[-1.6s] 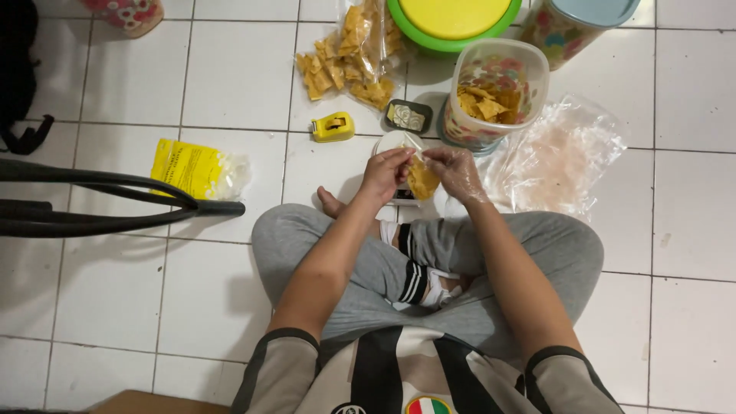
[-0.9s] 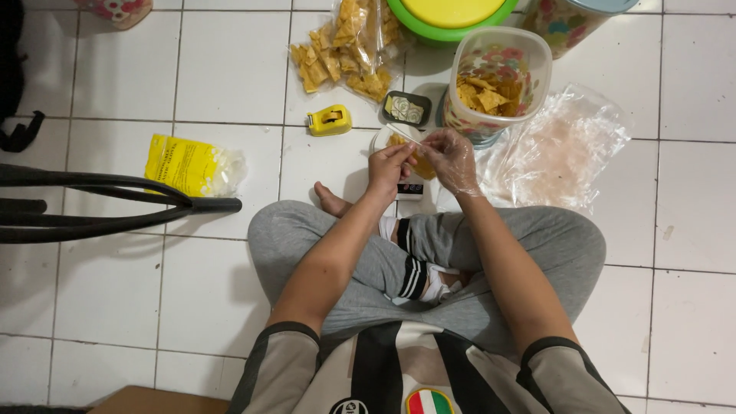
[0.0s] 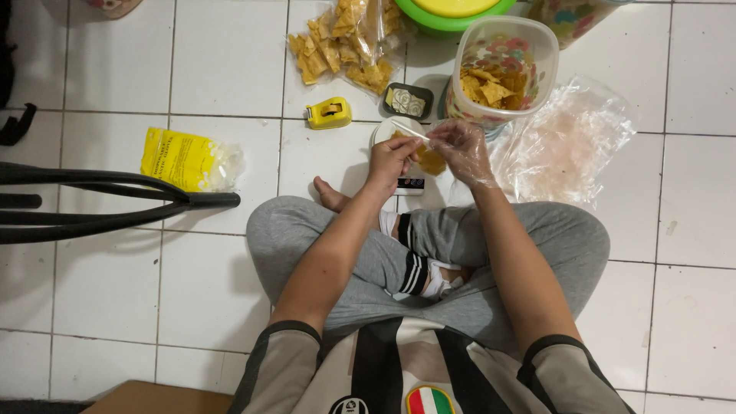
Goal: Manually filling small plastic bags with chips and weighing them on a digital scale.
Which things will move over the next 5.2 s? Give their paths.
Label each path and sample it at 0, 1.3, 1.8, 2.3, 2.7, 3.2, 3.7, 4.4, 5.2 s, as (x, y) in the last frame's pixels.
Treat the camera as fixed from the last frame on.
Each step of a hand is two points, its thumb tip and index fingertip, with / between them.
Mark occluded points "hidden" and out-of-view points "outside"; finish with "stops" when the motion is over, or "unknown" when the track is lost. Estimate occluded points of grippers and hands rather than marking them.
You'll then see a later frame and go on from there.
small sealed bag of chips: (423, 154) (422, 162) (419, 163) (419, 167) (417, 172) (415, 165) (405, 141) (327, 14) outside
left hand: (419, 141)/(419, 141) (413, 143)/(412, 139) (415, 149)/(416, 144) (410, 154)/(414, 153) (406, 151)/(411, 153) (399, 145)/(403, 150) (386, 123)/(388, 124) (316, 26)/(312, 19) (386, 21)/outside
right hand: (429, 146)/(433, 133) (430, 150)/(433, 141) (428, 153)/(427, 148) (422, 158)/(422, 156) (428, 159)/(425, 159) (439, 151)/(437, 151) (454, 132)/(452, 138) (436, 141)/(437, 149) (423, 138)/(428, 144)

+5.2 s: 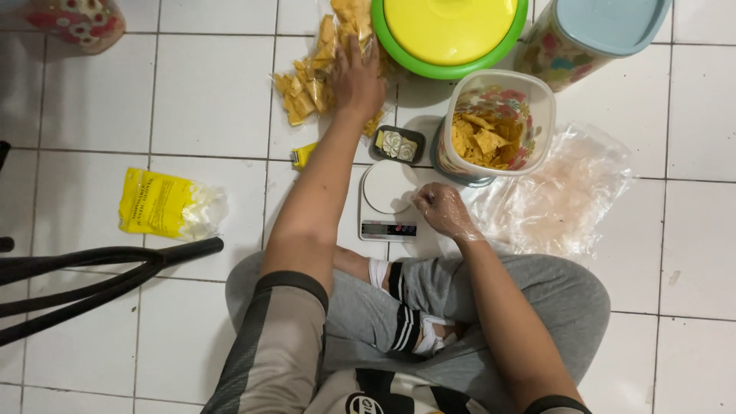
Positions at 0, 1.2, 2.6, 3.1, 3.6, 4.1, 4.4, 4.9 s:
small clear plastic bag: hidden (536, 189) (422, 227) (434, 240) (435, 239) (432, 219) (427, 208) (428, 215)
left hand: (380, 77)/(373, 40) (517, 209)/(514, 191) (401, 202)/(403, 202) (413, 228)/(406, 233) (419, 218)/(412, 222) (393, 211)/(405, 193) (396, 202)/(399, 198) (393, 196)/(397, 190)
right hand: (417, 201)/(421, 205) (539, 197)/(543, 190) (450, 228)/(464, 230) (455, 227)/(457, 213) (453, 249)/(469, 245) (470, 209)/(479, 194) (465, 213)/(468, 204) (466, 208)/(464, 192)

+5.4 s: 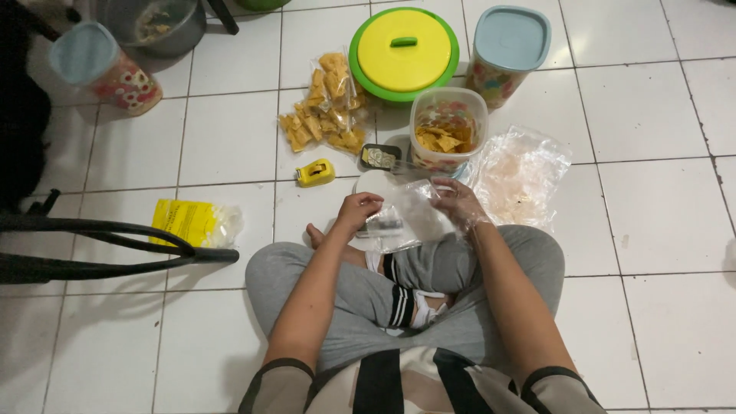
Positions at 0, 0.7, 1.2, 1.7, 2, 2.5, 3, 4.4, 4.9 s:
small clear plastic bag: (407, 212) (402, 207) (383, 189) (408, 200) (408, 195) (405, 199) (400, 191) (395, 180) (397, 182)
left hand: (379, 206)/(381, 199) (370, 189)/(373, 205) (344, 178)/(353, 198) (392, 198)/(386, 218) (397, 209)/(396, 216) (394, 208)/(390, 217) (387, 203)/(388, 212) (388, 199)/(382, 209) (396, 205)/(389, 219)
right hand: (429, 203)/(434, 179) (430, 193)/(436, 198) (424, 196)/(437, 186) (388, 221)/(392, 208) (391, 220)/(393, 211) (397, 217)/(398, 214) (407, 205)/(410, 200) (397, 207)/(398, 200) (396, 192)/(404, 175)

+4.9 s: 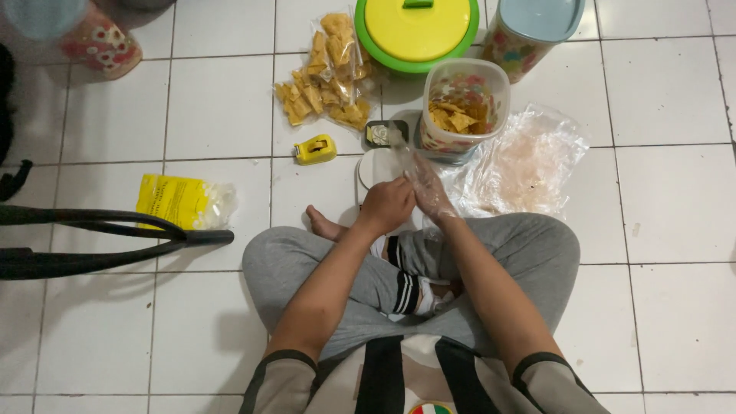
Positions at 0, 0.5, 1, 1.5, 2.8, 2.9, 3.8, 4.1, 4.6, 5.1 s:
small clear plastic bag: (411, 163) (404, 176) (397, 184) (401, 190) (463, 192) (460, 189) (398, 195) (391, 177) (384, 185) (380, 187)
small clear plastic bag: hidden (447, 179) (471, 186) (531, 166) (539, 166) (539, 166) (539, 166) hidden hidden hidden
left hand: (410, 189)/(402, 203) (378, 170)/(381, 179) (380, 173)/(383, 183) (386, 179)/(383, 189) (454, 176)/(454, 189) (449, 176)/(446, 192) (379, 173)/(387, 176) (369, 168)/(377, 171) (368, 169)/(377, 168) (364, 164)/(374, 165)
right hand: (409, 173)/(417, 155) (468, 168)/(475, 168) (475, 168)/(475, 162) (546, 157)/(550, 158) (485, 190)/(479, 188) (465, 190)/(460, 184) (405, 188)/(410, 196) (447, 109)/(442, 106) (449, 138)/(459, 120) (450, 148)/(458, 120)

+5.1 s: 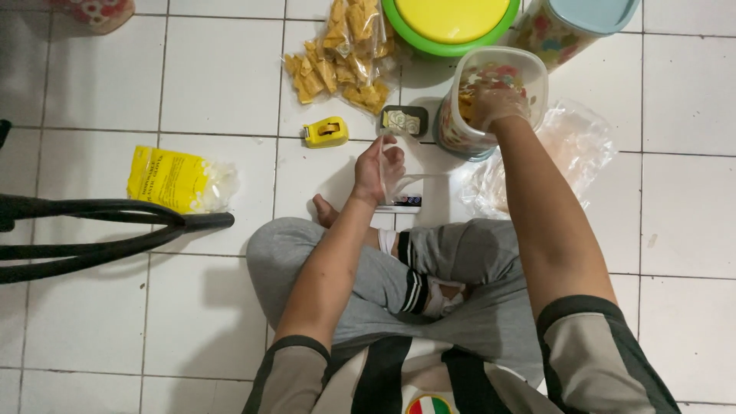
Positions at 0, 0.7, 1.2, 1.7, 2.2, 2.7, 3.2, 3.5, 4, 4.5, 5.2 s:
small clear plastic bag: (394, 164) (396, 164) (396, 165) (390, 165) (374, 167) (387, 161) (391, 160) (393, 150) (397, 158) (394, 132) (399, 158)
handful of yellow chips: hidden hidden hidden hidden hidden (497, 85) (404, 149) (400, 144) (397, 156) (391, 136) (388, 160)
left hand: (379, 137)/(390, 140) (380, 140)/(390, 144) (382, 139)/(392, 142) (386, 138)/(394, 144) (389, 138)/(394, 142) (392, 146)/(399, 145) (387, 144)/(395, 145) (385, 140)/(396, 139) (407, 138)/(408, 135) (371, 127)/(396, 124) (382, 138)/(390, 141)
right hand: (474, 126)/(486, 94) (458, 112)/(466, 90) (458, 115)/(464, 102) (461, 115)/(464, 112) (458, 113)/(456, 115) (487, 92)/(488, 78) (402, 151)/(393, 139) (412, 164)/(396, 159) (404, 168)/(393, 149) (411, 143)/(410, 140) (484, 94)/(483, 85)

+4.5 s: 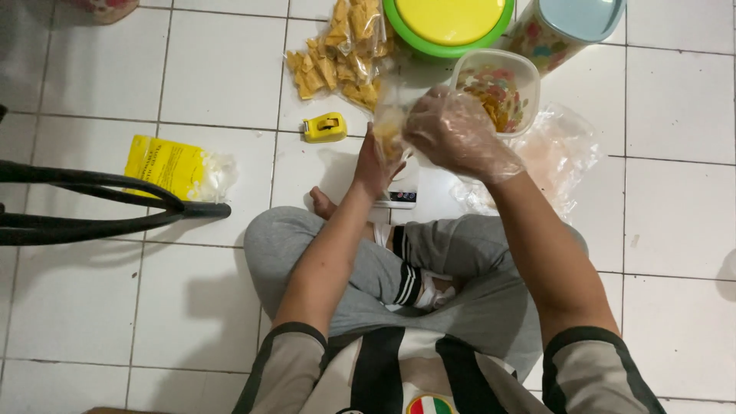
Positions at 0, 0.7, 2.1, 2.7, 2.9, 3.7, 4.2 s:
small clear plastic bag: (391, 132) (395, 157) (390, 159) (390, 159) (392, 159) (402, 132) (407, 125)
handful of yellow chips: (388, 136) (385, 159) (379, 160) (382, 161) (382, 164) (395, 149) (390, 143)
handful of yellow chips: hidden hidden (459, 119) (413, 143) (390, 151) (402, 136) (412, 126)
left hand: (369, 126)/(392, 125) (379, 137)/(386, 141) (363, 132)/(376, 145) (365, 126)/(384, 143) (368, 122)/(385, 141) (384, 133)/(380, 129) (396, 136)/(388, 128)
right hand: (408, 136)/(408, 133) (477, 94)/(476, 85) (470, 120)/(468, 97) (421, 147)/(403, 141) (450, 113)/(443, 95) (414, 140)/(418, 127) (421, 122)/(425, 115)

